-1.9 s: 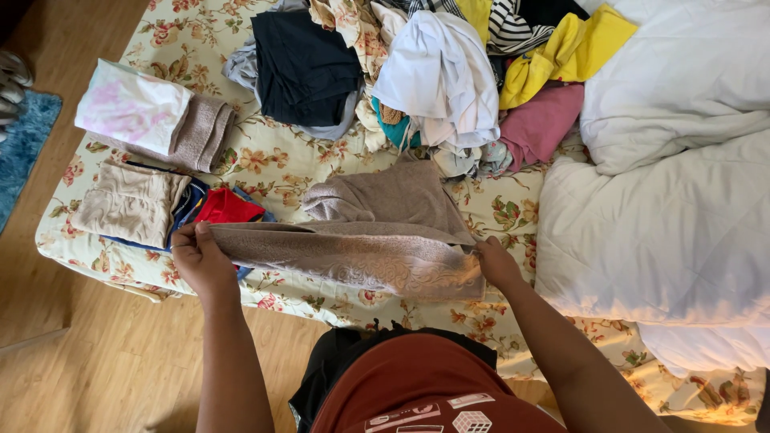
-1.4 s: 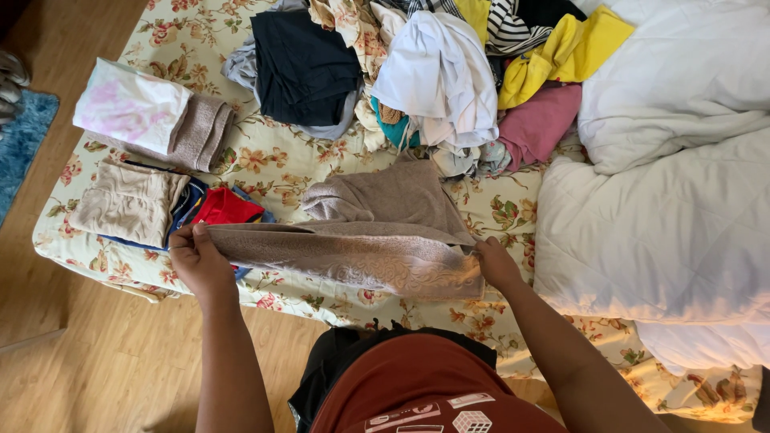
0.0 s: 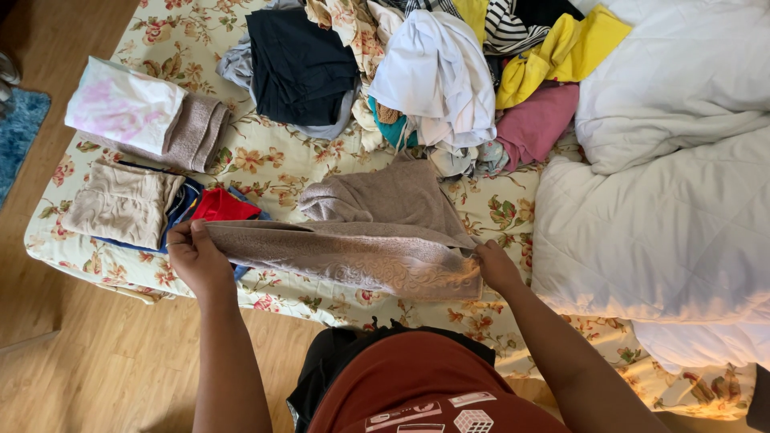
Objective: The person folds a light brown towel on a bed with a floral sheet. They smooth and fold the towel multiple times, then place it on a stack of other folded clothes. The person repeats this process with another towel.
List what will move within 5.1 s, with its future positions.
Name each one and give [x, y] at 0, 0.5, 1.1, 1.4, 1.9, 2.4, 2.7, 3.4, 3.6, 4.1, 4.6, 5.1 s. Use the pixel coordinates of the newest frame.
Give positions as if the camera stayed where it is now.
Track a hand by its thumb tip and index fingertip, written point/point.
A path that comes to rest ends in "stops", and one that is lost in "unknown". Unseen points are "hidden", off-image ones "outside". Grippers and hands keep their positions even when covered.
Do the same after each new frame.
light brown towel: [365, 247] [353, 229] [346, 216] [348, 204] [326, 210] [364, 205] [344, 221] [329, 210] [337, 213] [344, 214] [348, 219] [317, 203]
left hand: [194, 223]/[197, 228] [145, 199]/[148, 203] [135, 168]/[150, 176] [74, 119]/[90, 121] [48, 104]/[61, 105] [227, 125]/[228, 125] [333, 207]/[330, 168] [337, 202]/[344, 189] [300, 176]/[309, 165] [234, 146]/[242, 133] [222, 147]/[226, 129] [184, 123]/[182, 111]
right hand: [481, 257]/[476, 256] [522, 230]/[519, 218] [613, 235]/[611, 212] [699, 236]/[698, 221] [703, 279]/[698, 261] [561, 222]/[573, 219] [416, 222]/[429, 208] [369, 250]/[374, 245] [374, 266]/[382, 261] [430, 294]/[436, 292] [442, 315]/[444, 303] [416, 285]/[432, 269]

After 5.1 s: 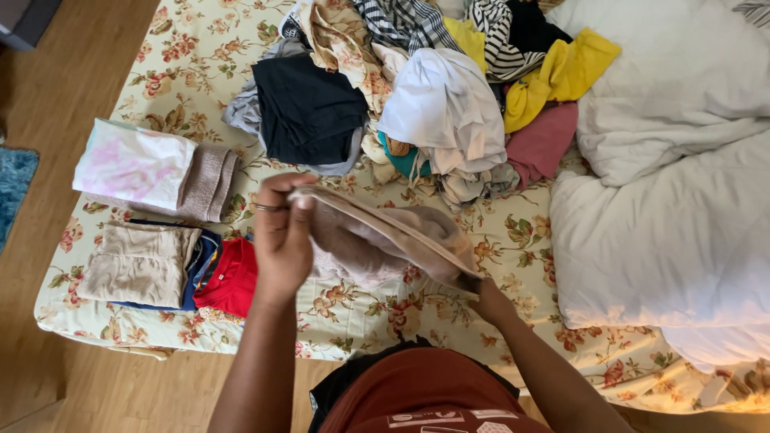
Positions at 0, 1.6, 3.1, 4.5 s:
light brown towel: [383, 241] [464, 172] [433, 273] [427, 277]
left hand: [307, 195]/[307, 185] [212, 103]/[211, 100] [295, 210]/[291, 204] [317, 299]/[297, 290]
right hand: [465, 298]/[473, 279] outside [620, 283]/[627, 279] [534, 360]/[541, 342]

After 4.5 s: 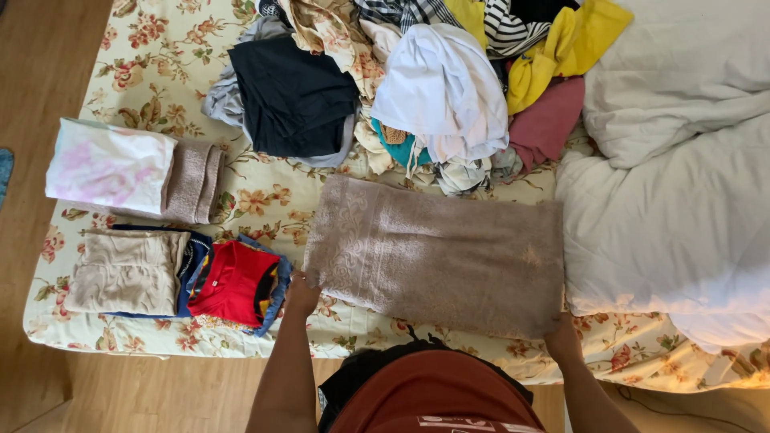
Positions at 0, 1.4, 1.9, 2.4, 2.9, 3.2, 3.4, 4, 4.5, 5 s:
light brown towel: [436, 256] [437, 249] [442, 245] [436, 244] [438, 250] [435, 250] [439, 252] [418, 257] [403, 257] [392, 250]
left hand: [324, 286]/[303, 277] [317, 281]/[306, 273] [310, 265]/[303, 262] [309, 269]/[300, 266] [311, 281]/[305, 274] [309, 271]/[299, 267] [310, 255]/[296, 251] [487, 326]/[482, 257] [458, 267]/[471, 245] [454, 271]/[465, 263]
right hand: [549, 336]/[556, 316] [538, 321]/[535, 315] [577, 300]/[581, 303] [557, 300]/[558, 295] [544, 313]/[541, 308] [552, 316]/[560, 305] [574, 302]/[582, 302] [491, 281]/[498, 262] [477, 280]/[474, 260] [468, 273]/[473, 253]

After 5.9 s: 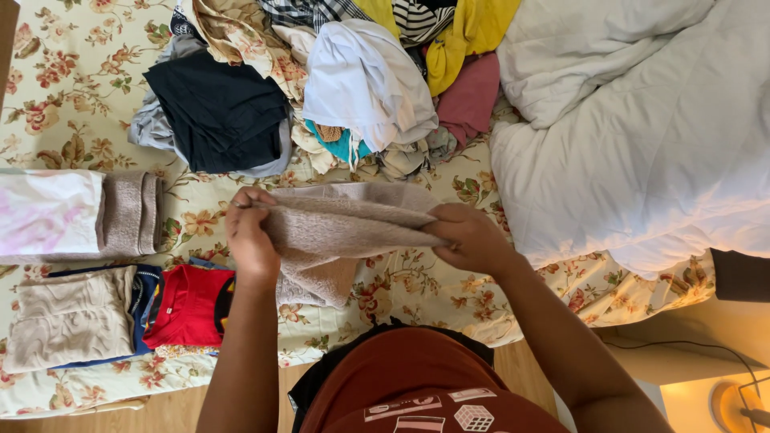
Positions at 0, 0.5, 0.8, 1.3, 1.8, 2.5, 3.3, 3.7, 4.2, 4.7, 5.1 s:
light brown towel: [339, 235] [316, 243] [330, 246] [330, 238] [318, 231] [316, 231] [316, 232] [330, 257] [313, 263] [370, 209] [371, 251]
left hand: [262, 211]/[269, 204] [226, 229]/[229, 224] [308, 261]/[285, 233] [355, 253]/[346, 234] [376, 256]/[365, 254] [361, 269]/[360, 259] [339, 267]/[335, 271] [296, 288]/[271, 306] [168, 240]/[133, 273] [208, 237]/[179, 253] [254, 321]/[253, 321]
right hand: [433, 240]/[425, 230] [416, 236]/[418, 228] [431, 226]/[438, 224] [400, 244]/[394, 230] [376, 257]/[382, 243] [373, 262]/[379, 253] [378, 272]/[364, 249] [399, 270]/[393, 263] [440, 225]/[434, 216] [489, 246]/[488, 234] [458, 304]/[460, 300]

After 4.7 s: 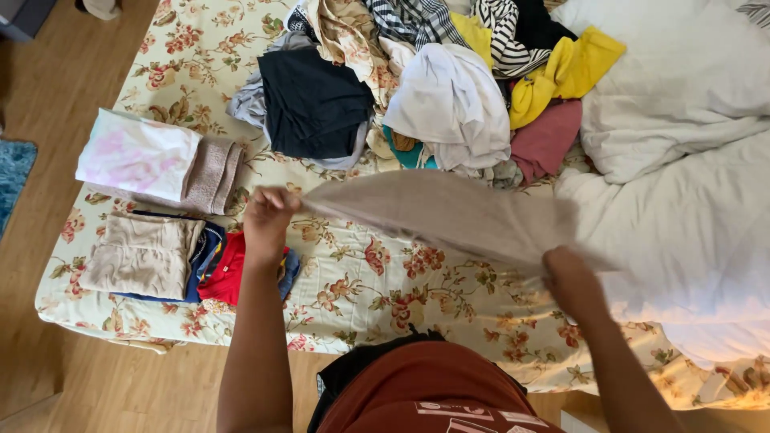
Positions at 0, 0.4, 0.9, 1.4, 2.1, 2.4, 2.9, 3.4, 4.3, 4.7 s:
light brown towel: [445, 214] [423, 257] [420, 259] [418, 259] [423, 266] [422, 272] [421, 279] stops
left hand: [302, 200]/[276, 208] [300, 292]/[300, 291] [294, 295]/[302, 290] [289, 299]/[299, 293] [292, 305]/[298, 301] [304, 321]/[300, 314] [304, 322]/[294, 320] [298, 320]/[289, 322] [289, 317]/[286, 316] [297, 323]/[291, 322]
right hand: [547, 282]/[550, 269] [496, 332]/[498, 330] [521, 331]/[537, 339] [538, 315]/[518, 317] [552, 321]/[557, 325] [552, 328]/[548, 339] [540, 336]/[542, 348] [535, 339]/[547, 343] [547, 352]/[559, 352] [535, 326]/[541, 318]

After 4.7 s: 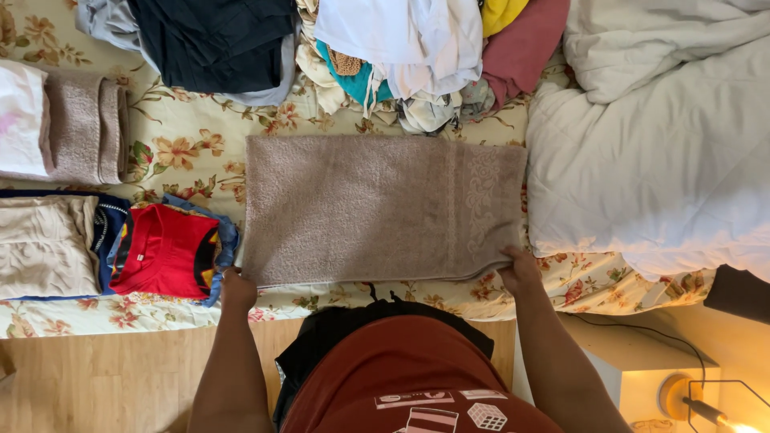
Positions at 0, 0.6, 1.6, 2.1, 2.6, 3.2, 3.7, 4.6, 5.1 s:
light brown towel: [385, 209] [370, 207] [375, 197] [357, 198] [352, 208] [357, 206] [351, 208] [343, 207] [346, 195]
left hand: [246, 274]/[240, 271] [313, 231]/[304, 218] [460, 236]/[442, 209] [433, 235]/[424, 223] [420, 246]/[409, 232] [426, 259]/[416, 252] [414, 255]/[406, 253] [414, 264]/[416, 244] [442, 257]/[422, 227]
right hand: [501, 249]/[508, 237] [438, 247]/[441, 222] [473, 216]/[462, 208] [498, 130]/[490, 107] [473, 133]/[463, 124] [448, 136]/[449, 128] [432, 125]/[436, 114] [428, 166]/[419, 143] [449, 233]/[455, 227]

